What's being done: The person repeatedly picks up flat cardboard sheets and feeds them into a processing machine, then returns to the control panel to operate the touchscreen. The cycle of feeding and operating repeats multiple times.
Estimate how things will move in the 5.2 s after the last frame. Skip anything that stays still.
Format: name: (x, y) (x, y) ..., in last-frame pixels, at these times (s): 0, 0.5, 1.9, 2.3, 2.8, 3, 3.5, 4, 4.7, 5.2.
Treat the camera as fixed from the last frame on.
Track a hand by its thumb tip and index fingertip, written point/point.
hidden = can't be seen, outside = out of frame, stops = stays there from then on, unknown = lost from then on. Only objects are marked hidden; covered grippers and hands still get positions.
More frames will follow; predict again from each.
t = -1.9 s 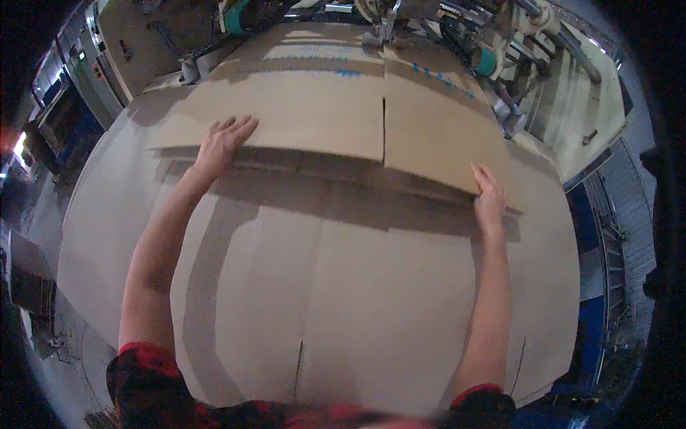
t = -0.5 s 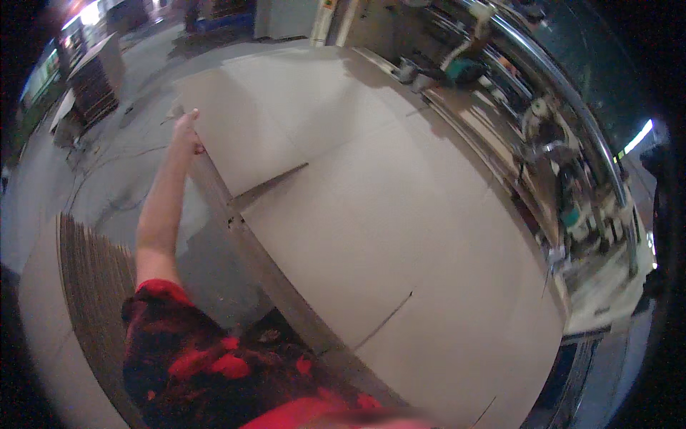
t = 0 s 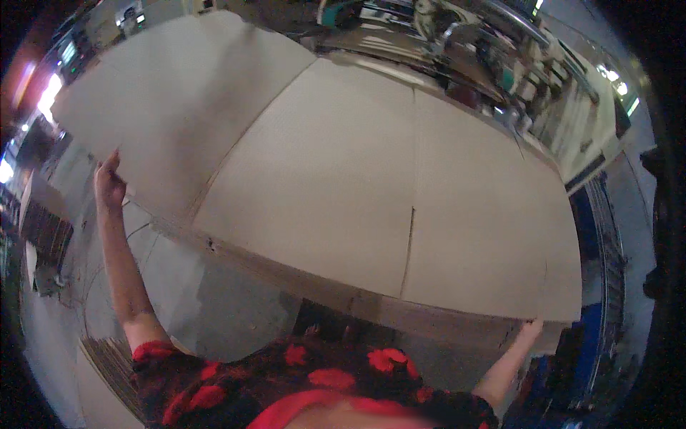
printed cardboard box sheet: (322, 172) (391, 184) (398, 197) (368, 171) (370, 164) (378, 144) (377, 142) (372, 134) (378, 137) (373, 125)
left hand: (115, 152)/(115, 149) (277, 246)/(304, 222) (257, 231)/(275, 217) (305, 245)/(320, 228) (267, 214)/(274, 200) (275, 200)/(277, 188) (289, 201)/(294, 191) (284, 181)/(291, 169) (292, 177)/(302, 163) (303, 150)/(313, 139)
right hand: (549, 303)/(547, 304) (524, 257)/(516, 252) (532, 358)/(528, 359) (447, 289)/(440, 268) (437, 281)/(428, 263) (453, 263)/(445, 244) (467, 252)/(461, 234) (456, 236)/(447, 219) (461, 219)/(448, 199) (459, 185)/(447, 167)

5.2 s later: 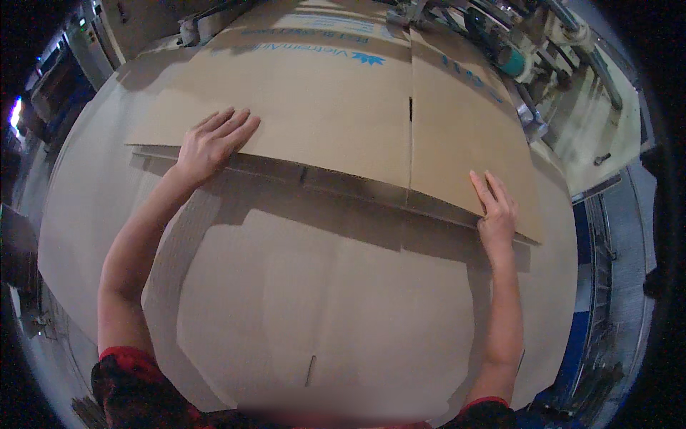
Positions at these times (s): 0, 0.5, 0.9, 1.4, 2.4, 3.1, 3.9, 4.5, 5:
printed cardboard box sheet: (359, 91) (315, 85) (313, 84) (329, 64) (362, 7) (362, 7) hidden hidden hidden
printed cardboard box sheet: (332, 279) (332, 279) (332, 279) (332, 279) (287, 204) (238, 213) (318, 234) (324, 236) (329, 234)
left hand: (235, 140)/(252, 120) (196, 133)/(211, 114) (195, 137)/(210, 112) (212, 81)/(231, 59) (57, 277)/(64, 278) (20, 265)/(25, 255) outside (170, 419)/(175, 416) (144, 361)/(152, 348)
right hand: (489, 204)/(474, 175) (496, 212)/(480, 175) (495, 201)/(478, 170) (481, 142)/(459, 112) (396, 363)/(400, 341) (313, 404)/(333, 379) (486, 191)/(408, 169) (402, 177)/(378, 158) outside

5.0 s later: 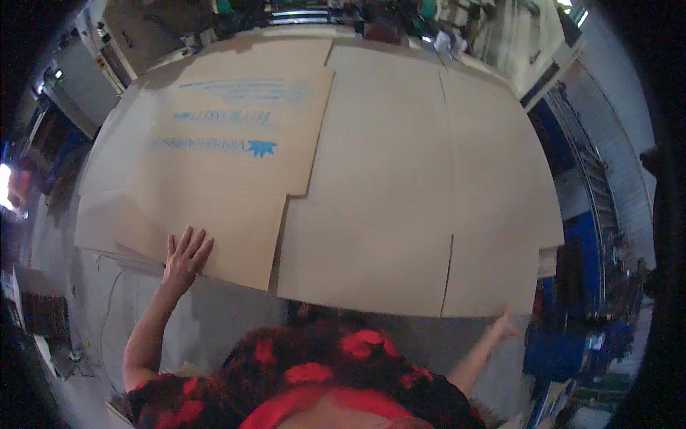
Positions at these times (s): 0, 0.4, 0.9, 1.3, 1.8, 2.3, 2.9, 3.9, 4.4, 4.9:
printed cardboard box sheet: (322, 172) (342, 158) (289, 157) (288, 157) (305, 145) (304, 135) (295, 131) (288, 125) (290, 156) (290, 148)
left hand: (201, 258)/(208, 239) (222, 257)/(229, 238) (241, 252)/(247, 234) (239, 260)/(248, 240) (174, 184)/(173, 169) (148, 126)/(151, 132) (146, 120)/(148, 125) (149, 117)/(147, 119) (228, 234)/(242, 203) (239, 268)/(253, 248)
right hand: (512, 295)/(515, 301) (530, 273)/(535, 266) (416, 258)/(404, 241) (419, 256)/(408, 240) (422, 277)/(413, 257) (456, 122)/(464, 127) (470, 114)/(476, 125) (469, 115)/(480, 129) (395, 264)/(409, 230) (416, 279)/(410, 256)

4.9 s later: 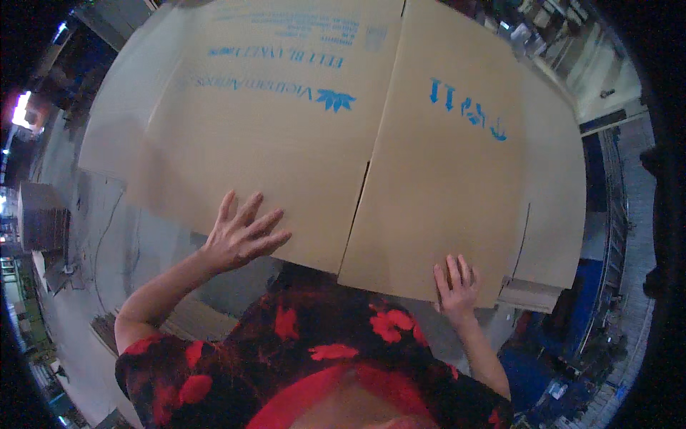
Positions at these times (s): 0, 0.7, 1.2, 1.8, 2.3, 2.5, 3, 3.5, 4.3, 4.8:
printed cardboard box sheet: (343, 123) (341, 112) (349, 81) (356, 55) (370, 18) outside outside outside outside hidden
left hand: (267, 244)/(285, 230) (221, 205)/(225, 193) (221, 164)/(227, 151) (233, 127)/(244, 112) (269, 54)/(284, 40) (283, 24)/(298, 11) (295, 32)/(304, 15) (167, 198)/(153, 203) (218, 157)/(200, 157) (229, 162)/(213, 159)
right hand: (436, 286)/(437, 265) (440, 276)/(435, 264) (470, 245)/(464, 226) (479, 194)/(467, 170) (469, 101)/(456, 79) (472, 70)/(458, 49) (443, 61)/(430, 42) (427, 195)/(432, 183) (411, 196)/(415, 190) (421, 192)/(420, 189)

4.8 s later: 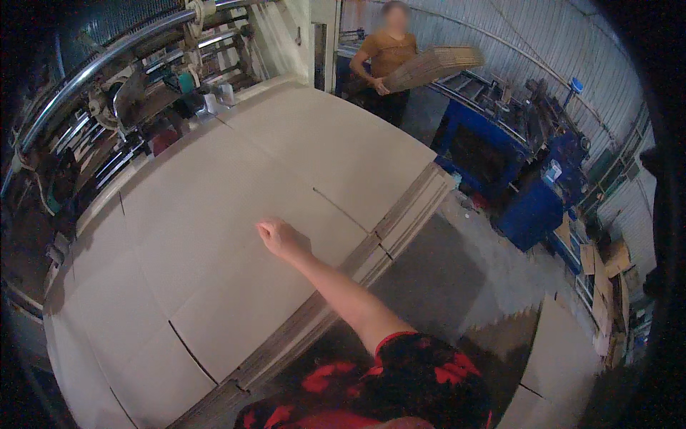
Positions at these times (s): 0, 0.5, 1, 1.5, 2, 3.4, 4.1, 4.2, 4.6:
left hand: (156, 366)/(146, 375) (154, 377)/(144, 384) (149, 422)/(146, 428) (154, 421)/(150, 427) (153, 420)/(150, 425) (149, 421)/(144, 422) (137, 395)/(135, 413) (145, 397)/(136, 405) outside
right hand: (261, 227)/(261, 227) (263, 236)/(263, 234) outside (216, 354)/(203, 348) (213, 349)/(199, 335) (213, 339)/(199, 329) (159, 341)/(149, 340) (135, 357)/(126, 359) (103, 428)/outside

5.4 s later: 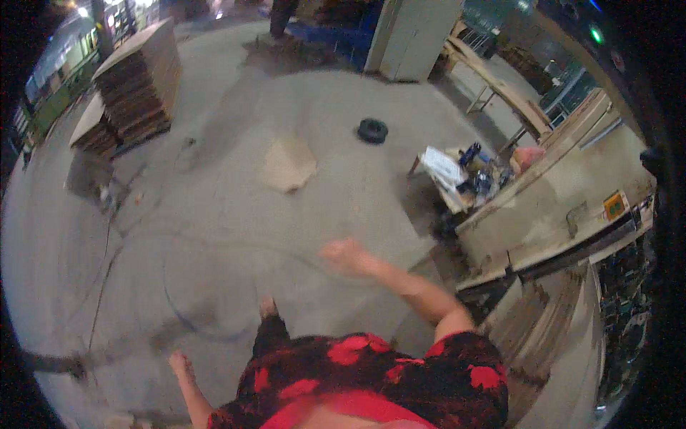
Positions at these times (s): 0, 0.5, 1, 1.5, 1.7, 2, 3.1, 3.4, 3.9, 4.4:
stack of folded printed cartons: hidden hidden (557, 147) (557, 147) (557, 147) (557, 147) (557, 147) (557, 147) (568, 165) (568, 171)
left hand: (183, 347)/(185, 349) (304, 135)/(303, 136) (295, 130)/(293, 135) (430, 81)/(429, 83) (422, 94)/(419, 96) (407, 89)/(406, 90) (531, 125)/(530, 127) (544, 142)/(542, 143) (543, 143)/(539, 140) (542, 142)/(537, 138)
right hand: (337, 265)/(330, 257) (399, 280)/(399, 278) (407, 130)/(407, 131) (438, 153)/(437, 157) (461, 137)/(460, 140) (478, 137)/(479, 139) (556, 146)/(556, 148) (566, 172)/(566, 174) (566, 183)/(568, 188) (565, 183)/(568, 187)

